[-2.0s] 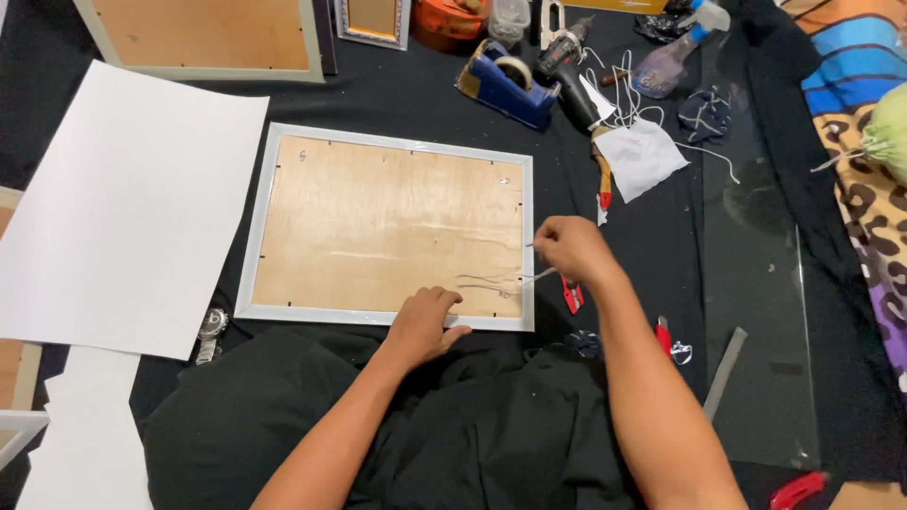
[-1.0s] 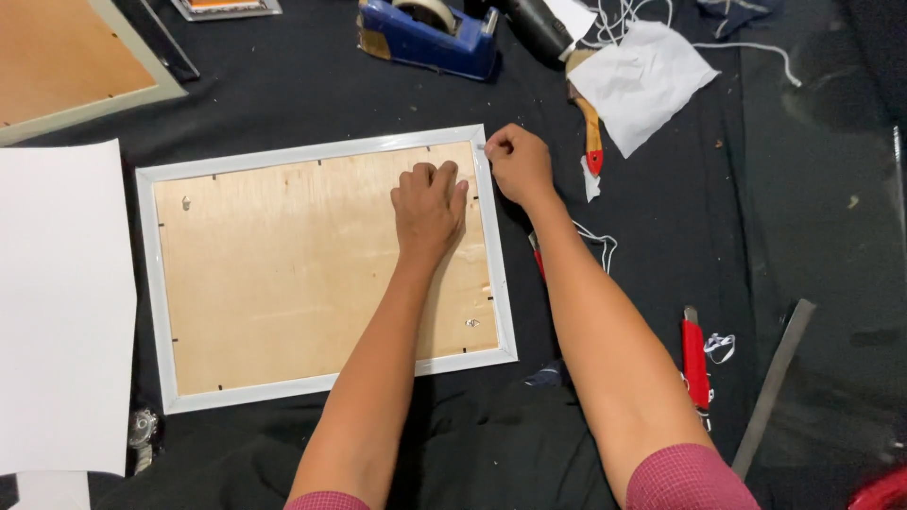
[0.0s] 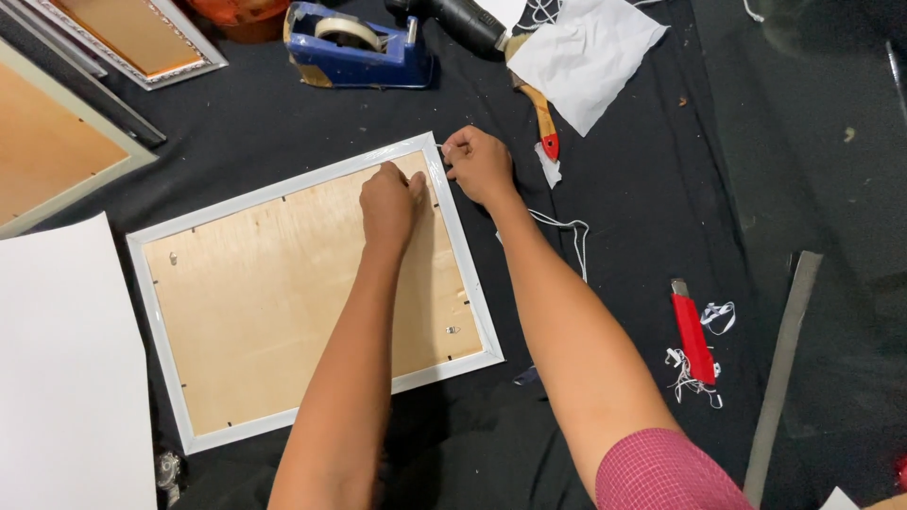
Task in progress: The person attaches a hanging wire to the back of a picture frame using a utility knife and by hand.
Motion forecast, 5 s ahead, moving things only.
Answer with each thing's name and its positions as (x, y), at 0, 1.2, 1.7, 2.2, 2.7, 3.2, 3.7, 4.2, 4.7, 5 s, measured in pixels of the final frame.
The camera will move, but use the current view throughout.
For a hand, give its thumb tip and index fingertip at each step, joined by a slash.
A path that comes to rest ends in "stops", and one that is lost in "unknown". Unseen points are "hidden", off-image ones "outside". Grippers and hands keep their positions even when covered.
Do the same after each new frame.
left hand: (417, 176)/(404, 188) (417, 190)/(405, 187) (417, 192)/(405, 189) (410, 183)/(407, 189) (416, 186)/(405, 183) (406, 184)/(405, 191) (410, 188)/(405, 195) (402, 194)/(404, 194) stops
right hand: (447, 149)/(444, 150) (444, 154)/(438, 156) (427, 167)/(425, 166) stops

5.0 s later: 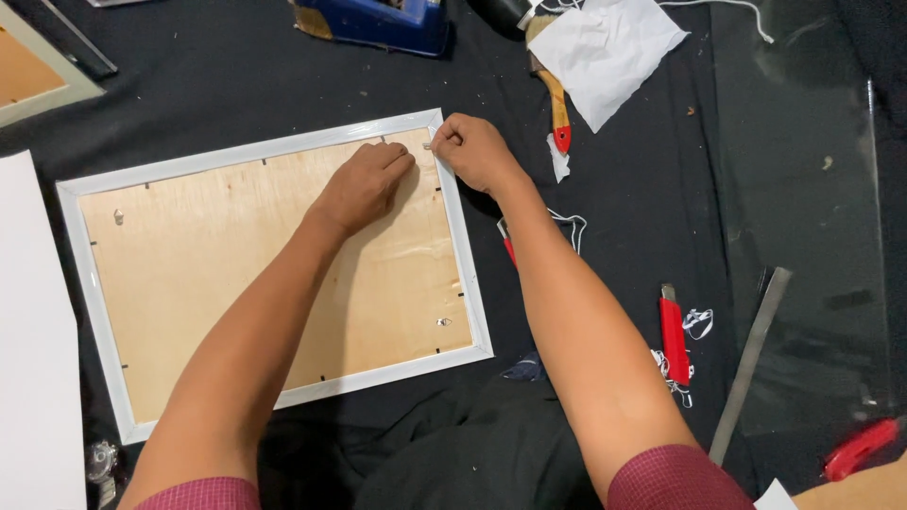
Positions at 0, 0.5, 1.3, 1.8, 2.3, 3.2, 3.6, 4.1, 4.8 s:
white hanging cord: (568, 218) (568, 220) (512, 311) (487, 331) (488, 330) (486, 329) (506, 247) (493, 241) (486, 254)
left hand: (401, 171)/(402, 171) (406, 196)/(403, 165) (454, 306)/(451, 311) (452, 320)/(450, 325) (442, 325)/(445, 319) (431, 318)/(435, 313) (438, 319)/(437, 315) (442, 327)/(438, 316) (444, 325)/(436, 320)
right hand: (442, 145)/(435, 148) (441, 146)/(435, 149) (443, 339)/(435, 337) (484, 257)/(475, 257) (483, 253)/(476, 251) (487, 263)/(475, 260) (456, 289)/(454, 291) (448, 296)/(442, 294) (437, 315)/(431, 315)

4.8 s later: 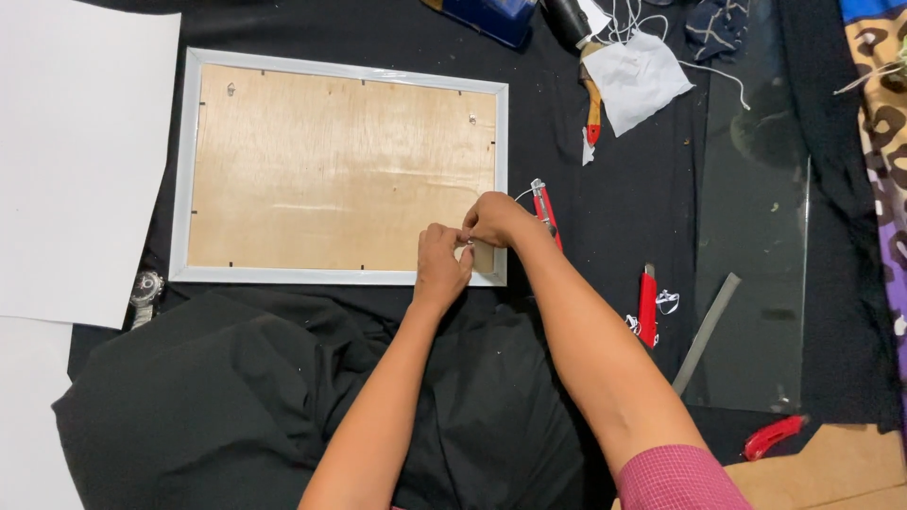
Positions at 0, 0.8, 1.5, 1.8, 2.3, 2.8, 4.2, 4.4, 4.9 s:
white hanging cord: (520, 195) (522, 194) (467, 220) (392, 200) (362, 181) (402, 199) (343, 163) (368, 141) (394, 157)
left hand: (469, 250)/(464, 244) (470, 248)/(462, 244) (447, 213)/(442, 213) (270, 195)/(271, 201) (213, 197)/(223, 203) (303, 215)/(289, 205) (215, 156)/(217, 164) (241, 161)/(241, 170) (282, 176)/(282, 181)
right hand: (468, 237)/(462, 238) (471, 236)/(468, 238) (447, 205)/(451, 208) (471, 204)/(476, 213) (469, 177)/(474, 186) (509, 105)/(491, 128) (472, 162)/(462, 157) (513, 133)/(473, 109) (503, 100)/(493, 108)

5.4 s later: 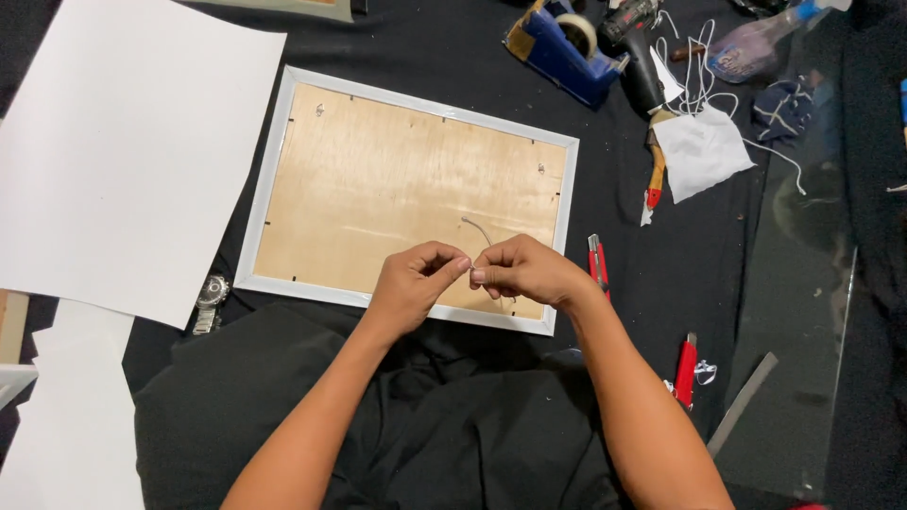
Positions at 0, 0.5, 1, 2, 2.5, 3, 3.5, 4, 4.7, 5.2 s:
white hanging cord: (480, 234) (555, 240) (632, 270) (623, 266) (622, 266) (622, 267) (624, 267) (631, 274) (626, 270) (622, 272)
left hand: (469, 260)/(470, 258) (481, 283)/(478, 272) (522, 287)/(519, 282) (521, 295)/(517, 281) (520, 297)/(516, 283) (521, 294)/(518, 288) (522, 296)/(516, 287) (525, 281)/(523, 282) (520, 293)/(520, 286) (520, 293)/(521, 286)
right hand: (472, 277)/(482, 291) (600, 199)/(597, 196) (545, 277)/(541, 274) (525, 278)/(521, 276) (527, 277)/(520, 279) (529, 276)/(521, 280) (526, 276)/(518, 278) (530, 279)/(529, 276) (529, 277)/(529, 280) (528, 277)/(524, 282)

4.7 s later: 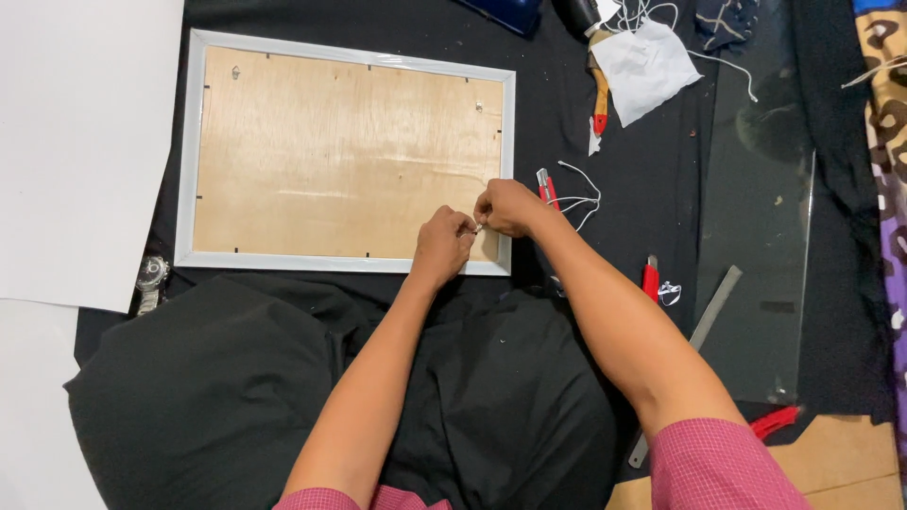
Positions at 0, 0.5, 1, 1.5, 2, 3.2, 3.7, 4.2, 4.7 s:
white hanging cord: (574, 200) (570, 201) (572, 204) (487, 229) (481, 231) (478, 227) (480, 226) (474, 237) (469, 224)
left hand: (472, 238)/(472, 231) (472, 238)/(472, 231) (470, 233)/(461, 233) (433, 247)/(431, 228) (442, 233)/(439, 241) (461, 262)/(454, 264) (450, 239)/(449, 193) (464, 245)/(456, 198) (462, 224)/(451, 188)
right hand: (480, 221)/(481, 225) (479, 221)/(475, 227) (476, 224)/(474, 221) (511, 227)/(510, 229) (500, 231)/(498, 236) (489, 228)/(486, 231) (491, 225)/(489, 229) (471, 238)/(476, 243) (491, 212)/(471, 197)

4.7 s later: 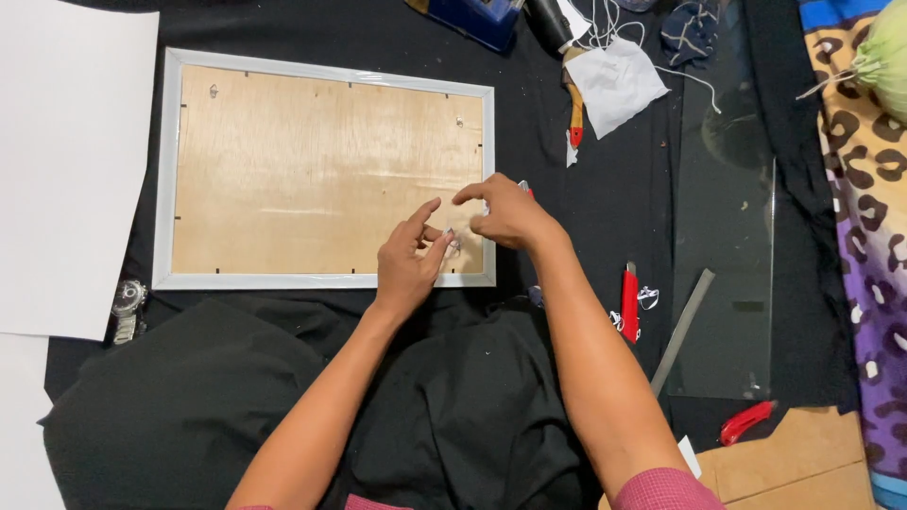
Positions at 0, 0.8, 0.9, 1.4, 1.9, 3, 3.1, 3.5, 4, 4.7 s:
white hanging cord: (456, 235) (465, 193) (469, 194) (442, 206) (429, 222) (399, 206) (390, 214) (388, 249) (439, 272) (427, 260)
left hand: (450, 236)/(437, 201) (446, 223)/(435, 193) (457, 231)/(445, 197) (437, 214)/(434, 191) (420, 213)/(418, 204) (361, 180)/(370, 178) (337, 180)/(348, 182) (343, 217)/(353, 215) (426, 254)/(438, 249) (415, 197)/(424, 182)
right hand: (477, 223)/(457, 209) (535, 175)/(497, 151) (537, 189)/(493, 145) (448, 212)/(441, 210) (422, 229)/(434, 234) (432, 231)/(427, 222) (455, 237)/(446, 220) (463, 234)/(449, 216) (449, 269)/(437, 239) (451, 218)/(449, 215)

